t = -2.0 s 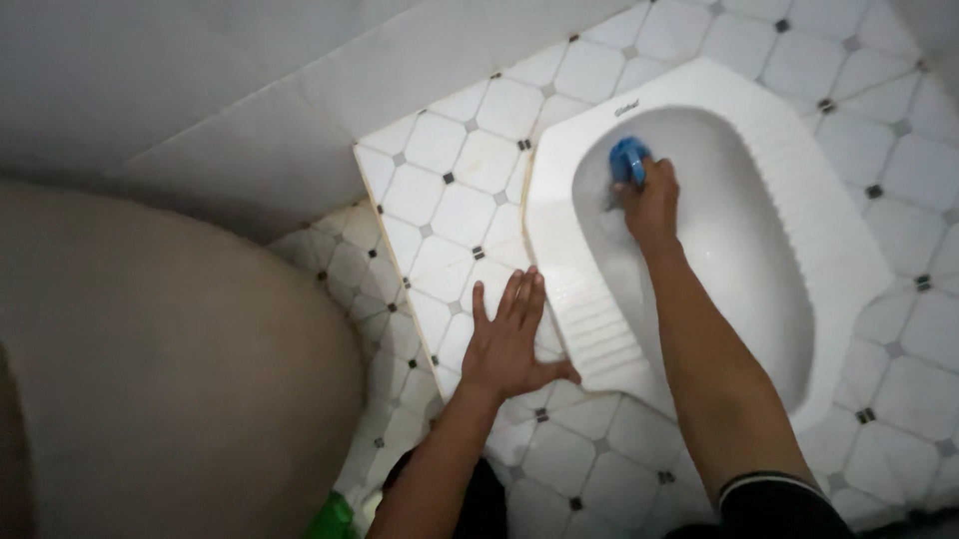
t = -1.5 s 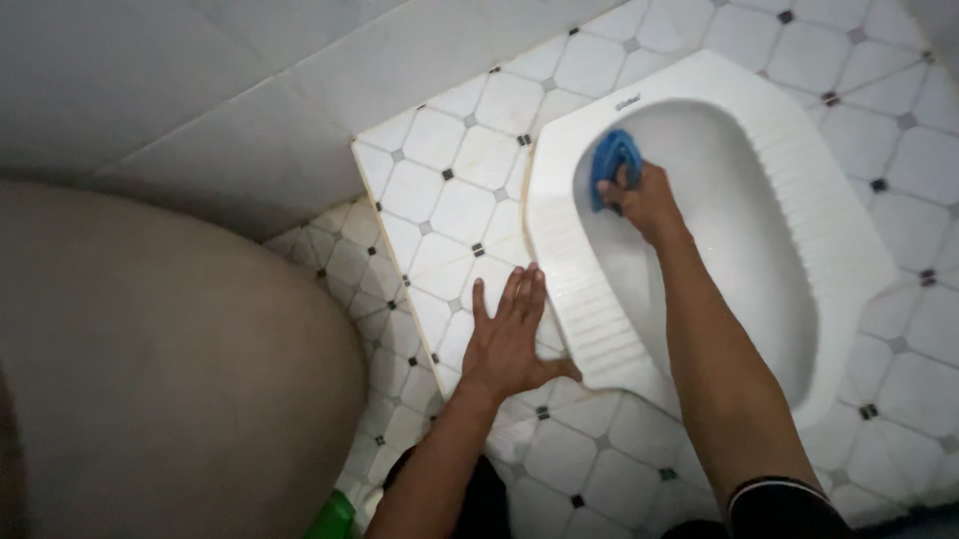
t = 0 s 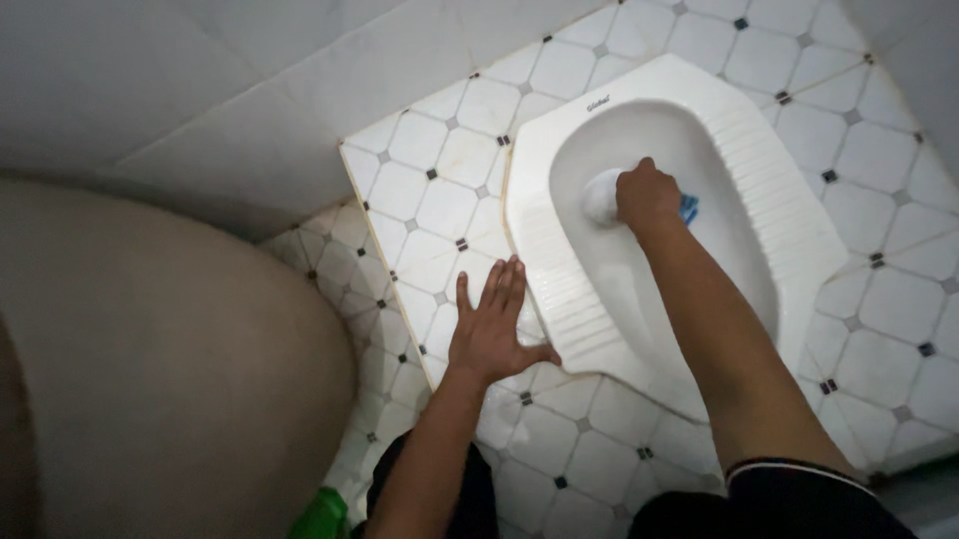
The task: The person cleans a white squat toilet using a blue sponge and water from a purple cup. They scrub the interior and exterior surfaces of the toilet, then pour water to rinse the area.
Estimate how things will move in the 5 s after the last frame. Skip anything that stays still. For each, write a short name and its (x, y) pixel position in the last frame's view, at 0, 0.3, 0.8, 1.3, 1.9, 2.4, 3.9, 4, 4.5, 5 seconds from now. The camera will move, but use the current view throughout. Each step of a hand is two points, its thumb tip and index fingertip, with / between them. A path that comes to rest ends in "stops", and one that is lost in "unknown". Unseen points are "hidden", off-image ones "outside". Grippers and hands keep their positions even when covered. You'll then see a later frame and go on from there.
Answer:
blue scrub brush: (685, 208) (617, 237) (638, 237) (641, 201) (636, 202) (581, 224) (617, 165) (618, 167) (628, 232) (684, 238)
right hand: (628, 209)/(635, 196) (597, 238)/(620, 219) (633, 255)/(649, 228) (656, 198)/(657, 198) (642, 221)/(653, 209) (574, 196)/(593, 214) (629, 180)/(609, 173) (634, 173)/(616, 161) (613, 243)/(651, 227) (677, 261)/(699, 231)

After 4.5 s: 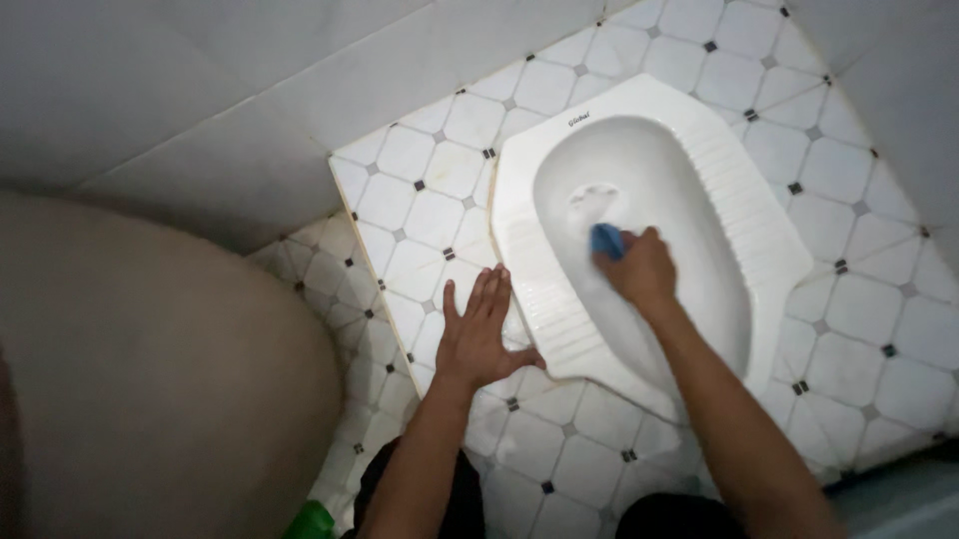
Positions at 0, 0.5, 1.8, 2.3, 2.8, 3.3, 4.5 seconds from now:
blue scrub brush: (607, 243) (661, 248) (656, 254) (641, 326) (580, 249) (638, 313) (684, 350)
right hand: (593, 253)/(630, 238) (654, 270)/(675, 242) (646, 276)/(671, 256) (628, 335)/(660, 316) (566, 248)/(596, 244) (624, 324)/(656, 311) (691, 376)/(704, 347)

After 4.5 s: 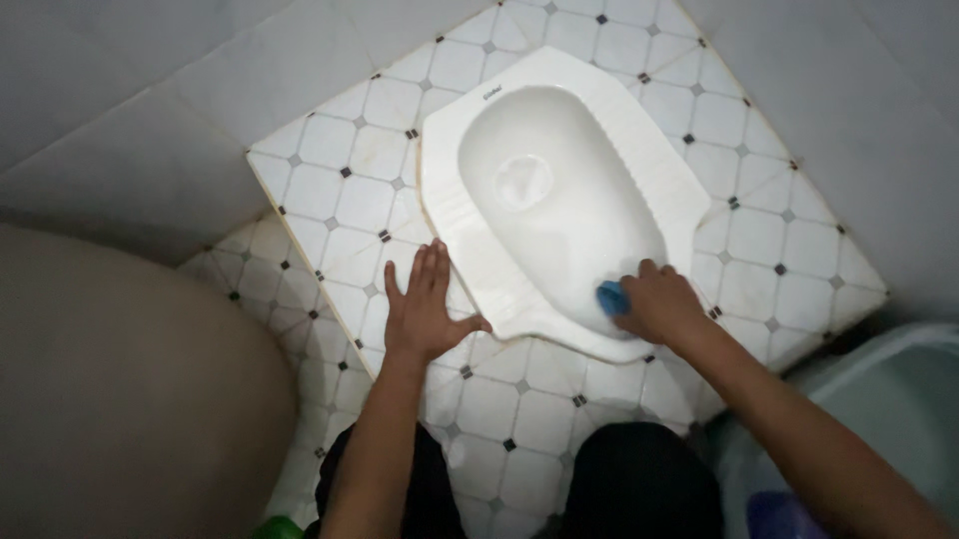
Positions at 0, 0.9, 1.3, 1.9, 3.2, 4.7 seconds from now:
blue scrub brush: (614, 299) (600, 164) (621, 200) (610, 197) (423, 116) (653, 319)
left hand: (494, 325)/(437, 245) (495, 323)/(438, 249) (494, 325)/(437, 247) (489, 324)/(434, 248) (487, 327)/(433, 250) (481, 306)/(444, 248)
right hand: (623, 321)/(631, 294) (593, 177)/(595, 160) (627, 225)/(625, 198) (617, 219)/(611, 194) (427, 141)/(430, 102) (633, 333)/(669, 319)

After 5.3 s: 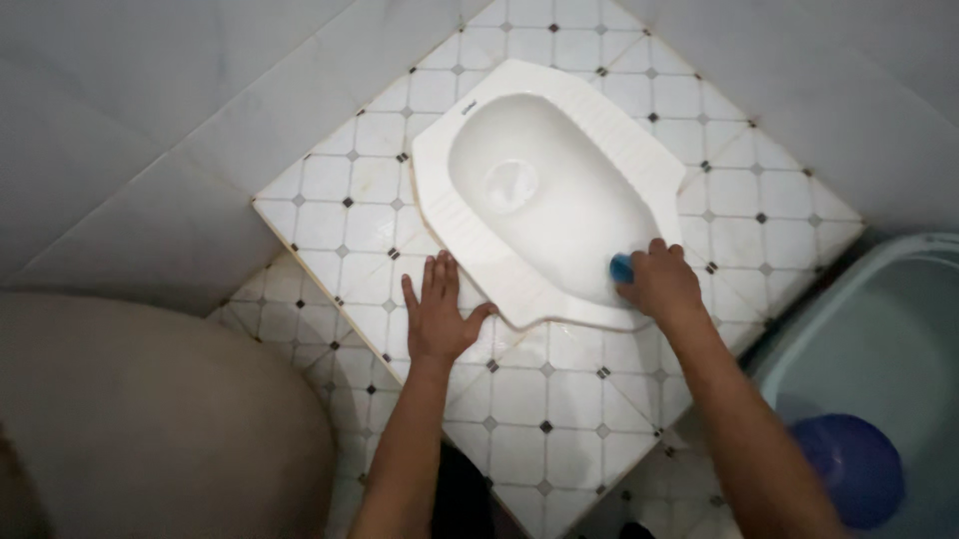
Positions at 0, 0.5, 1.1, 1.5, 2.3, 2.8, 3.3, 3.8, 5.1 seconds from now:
blue scrub brush: (622, 269) (513, 231) (552, 254) (615, 236) (632, 269) (532, 245) (605, 263) (546, 238) (585, 154)
right hand: (618, 288)/(634, 267) (500, 225)/(524, 226) (542, 262)/(567, 256) (624, 254)/(627, 238) (636, 286)/(648, 273) (520, 247)/(545, 244) (604, 280)/(618, 260) (542, 258)/(560, 245) (597, 170)/(593, 155)

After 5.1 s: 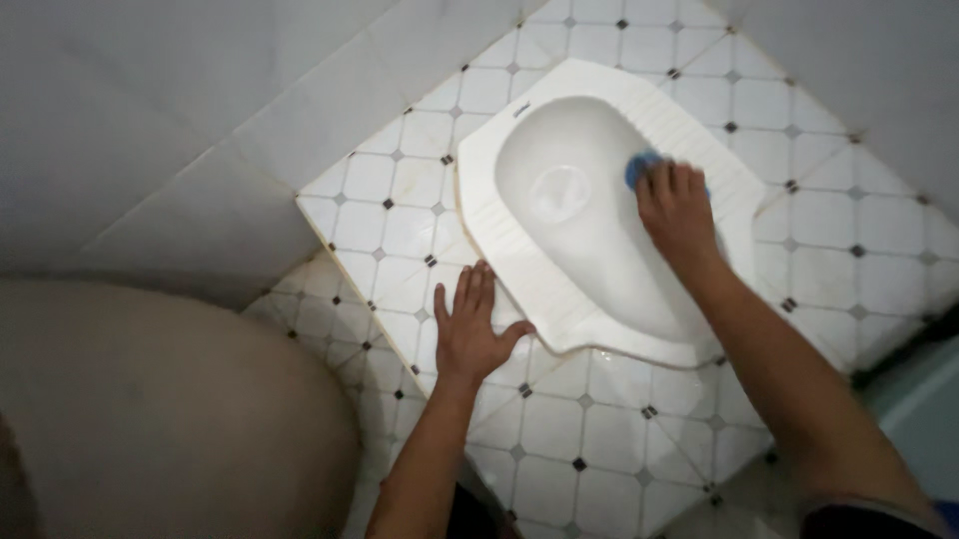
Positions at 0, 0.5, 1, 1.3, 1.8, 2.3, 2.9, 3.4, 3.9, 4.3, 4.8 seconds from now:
blue scrub brush: (646, 171) (664, 194) (723, 136) (722, 165) stops
left hand: (533, 325)/(482, 268) (530, 325)/(481, 269) (535, 322)/(485, 266) (535, 322)/(488, 268) (537, 313)/(492, 258) (536, 310)/(492, 254) (531, 299)/(489, 247) (524, 281)/(487, 232) (519, 294)/(480, 244) (527, 309)/(485, 256) (536, 323)/(486, 269)
right hand: (657, 188)/(655, 172) (681, 209)/(680, 187) (705, 167)/(738, 151) (750, 177)/(805, 123) outside outside outside outside outside outside outside

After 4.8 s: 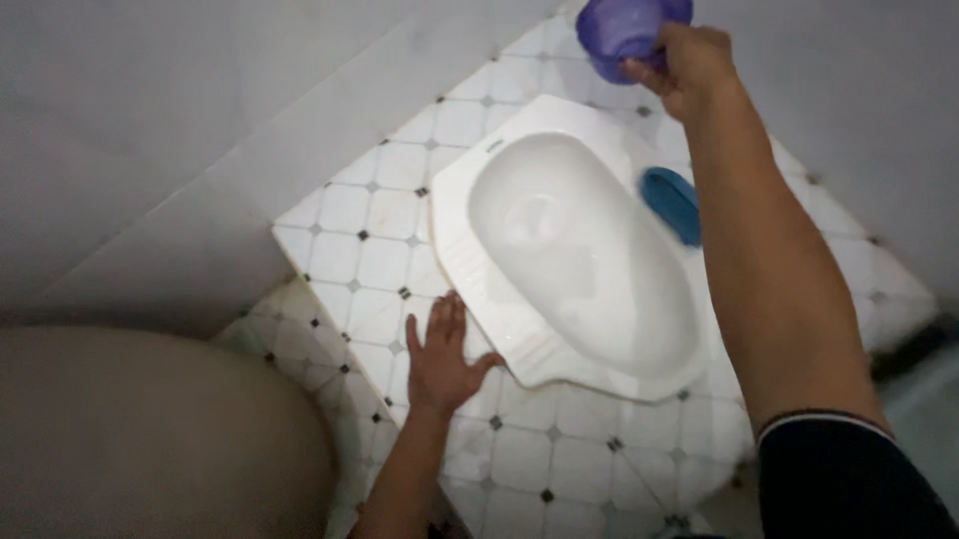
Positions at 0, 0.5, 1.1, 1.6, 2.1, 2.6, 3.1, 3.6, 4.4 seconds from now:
purple plastic water cup: (629, 33) (722, 71) (877, 135) outside outside outside (571, 371) outside (446, 461)
left hand: (503, 355)/(455, 300) (507, 360)/(455, 303) (510, 363)/(460, 305) (506, 359)/(460, 298) (506, 357)/(455, 299) (506, 361)/(454, 302) (502, 365)/(455, 306) (384, 368)/(343, 342) (385, 378)/(360, 349)

